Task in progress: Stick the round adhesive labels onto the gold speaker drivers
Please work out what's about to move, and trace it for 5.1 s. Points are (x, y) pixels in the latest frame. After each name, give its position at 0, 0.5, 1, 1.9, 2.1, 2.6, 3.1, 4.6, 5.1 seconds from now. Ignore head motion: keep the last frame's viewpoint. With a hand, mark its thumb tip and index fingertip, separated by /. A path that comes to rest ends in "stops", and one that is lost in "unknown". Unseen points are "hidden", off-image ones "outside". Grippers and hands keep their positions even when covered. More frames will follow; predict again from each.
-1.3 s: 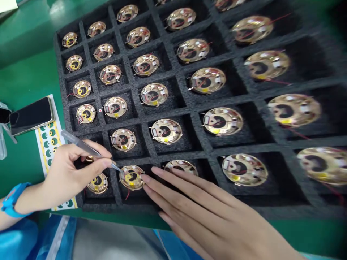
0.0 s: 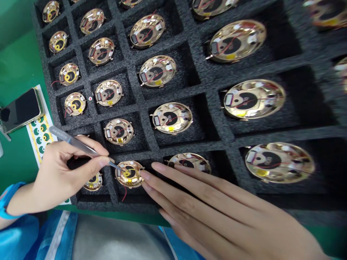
metal tweezers: (86, 149) (86, 147) (85, 147) (83, 150) (80, 154) (34, 152) (16, 147) (15, 156) (1, 152)
gold speaker driver: (119, 131) (119, 131) (119, 131) (119, 131) (119, 131) (119, 131) (119, 131) (120, 136) (119, 139)
left hand: (107, 158)/(107, 166) (107, 156)/(107, 165) (107, 155)/(106, 164) (106, 158)/(109, 166) (103, 163)/(107, 170) (53, 155)/(48, 152) (27, 147)/(21, 142) (32, 157)/(27, 155) (11, 151)/(11, 150)
right hand: (164, 204)/(138, 187) (164, 206)/(140, 186) (163, 202)/(136, 189) (136, 204)/(122, 176) (134, 205)/(122, 174) (132, 202)/(124, 168) (147, 199)/(135, 179) (106, 137)/(118, 147) (113, 140)/(108, 154)

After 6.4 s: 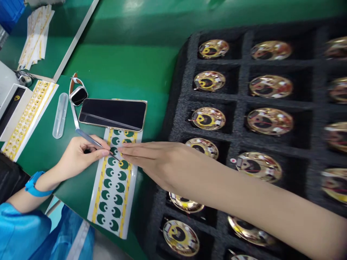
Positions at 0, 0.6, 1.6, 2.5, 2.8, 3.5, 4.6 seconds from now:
metal tweezers: (98, 144) (229, 163) (258, 164) (256, 166) (254, 165) (251, 149) (145, 144)
round yellow adhesive label: (123, 165) hidden (300, 235) (263, 226) (251, 219) stops
left hand: (114, 153)/(110, 156) (255, 185)/(265, 191) (288, 196)/(280, 201) (281, 196)/(288, 203) (280, 195)/(295, 207) (268, 172)/(276, 173) (159, 155)/(157, 156)

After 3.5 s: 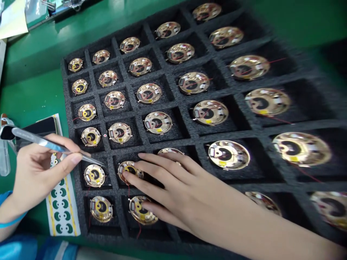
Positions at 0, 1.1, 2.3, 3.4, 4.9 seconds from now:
metal tweezers: (59, 148) (51, 158) (45, 161) (32, 173) (33, 160)
left hand: (78, 153)/(77, 153) (64, 160)/(63, 162) (58, 165)/(56, 165) (45, 174)/(43, 176) (44, 162)/(45, 162)
right hand: (141, 194)/(122, 174) (143, 191)/(134, 177) (116, 136)/(117, 145) (119, 137)/(122, 148) unknown

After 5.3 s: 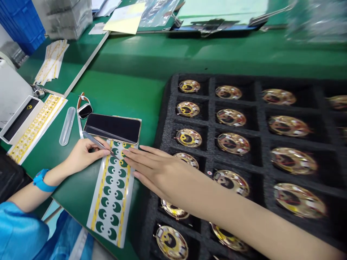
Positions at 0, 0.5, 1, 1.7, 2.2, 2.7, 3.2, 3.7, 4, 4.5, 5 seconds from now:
metal tweezers: (100, 144) (102, 153) (178, 135) (225, 137) (230, 138) (227, 138) (222, 139) (218, 138) (217, 138) (219, 138) (227, 129)
round yellow adhesive label: hidden (123, 173) (208, 185) (230, 181) (234, 183) (233, 183) (230, 182) stops
left hand: (112, 152)/(110, 154) (115, 160)/(111, 161) (199, 146)/(188, 145) (248, 153)/(240, 156) (249, 154)/(249, 158) (241, 154)/(256, 159) (240, 154)/(247, 159) (239, 156)/(245, 159) (237, 156)/(244, 162) (242, 155)/(243, 159) (256, 142)/(239, 142)
right hand: (129, 168)/(121, 161) (131, 169)/(121, 161) (316, 186)/(261, 177) (312, 222)/(251, 189) (323, 233)/(253, 191) (314, 230)/(253, 193) (316, 230)/(253, 195) (320, 232)/(250, 192) (320, 222)/(242, 186) (295, 221)/(229, 181) (308, 228)/(231, 180)

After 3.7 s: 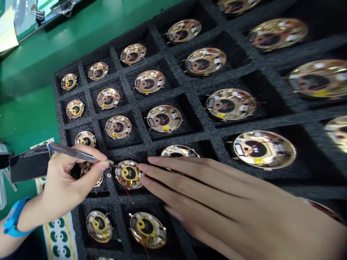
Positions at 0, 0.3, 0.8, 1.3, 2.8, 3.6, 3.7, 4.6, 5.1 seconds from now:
metal tweezers: (83, 155) (83, 155) (83, 155) (76, 151) (56, 167) (17, 207) (20, 210) (39, 209) (13, 196)
gold speaker driver: (119, 126) (119, 126) (119, 126) (119, 126) (119, 126) (104, 162) (92, 183) (83, 209) (87, 209)
left hand: (105, 161)/(107, 164) (104, 162)/(106, 168) (103, 161)/(104, 166) (94, 154)/(91, 155) (70, 174)/(69, 170) (22, 213)/(29, 207) (26, 215)/(29, 210) (50, 215)/(51, 213) (24, 199)/(26, 194)
right hand: (171, 208)/(135, 182) (156, 208)/(128, 180) (143, 217)/(123, 178) (150, 221)/(118, 181) (155, 216)/(132, 198) (71, 181)/(82, 170) (63, 201)/(69, 179) (70, 237)/(58, 215) (61, 231)/(65, 215)

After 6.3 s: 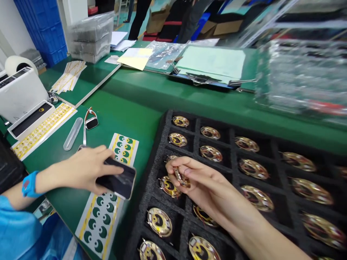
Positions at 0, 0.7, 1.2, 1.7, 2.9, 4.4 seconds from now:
metal tweezers: (113, 138) (114, 139) (112, 146) (112, 146) (134, 152) (127, 157)
black smartphone: (106, 172) (98, 183) stops
gold speaker driver: (182, 176) (178, 170) (179, 171) (180, 173) (164, 186) (159, 187)
round yellow adhesive label: hidden (125, 168) (125, 168) (125, 168) (167, 185) (151, 190)
left hand: (108, 186)/(121, 171) (123, 132)/(118, 143) (121, 158)/(119, 154) (123, 158)/(119, 155) (151, 158)/(136, 155) (143, 169)/(133, 165)
right hand: (174, 165)/(171, 169) (172, 162)/(165, 159) (178, 168)/(169, 166) (178, 170)/(168, 166) (151, 192)/(143, 176) (149, 203)/(141, 173)

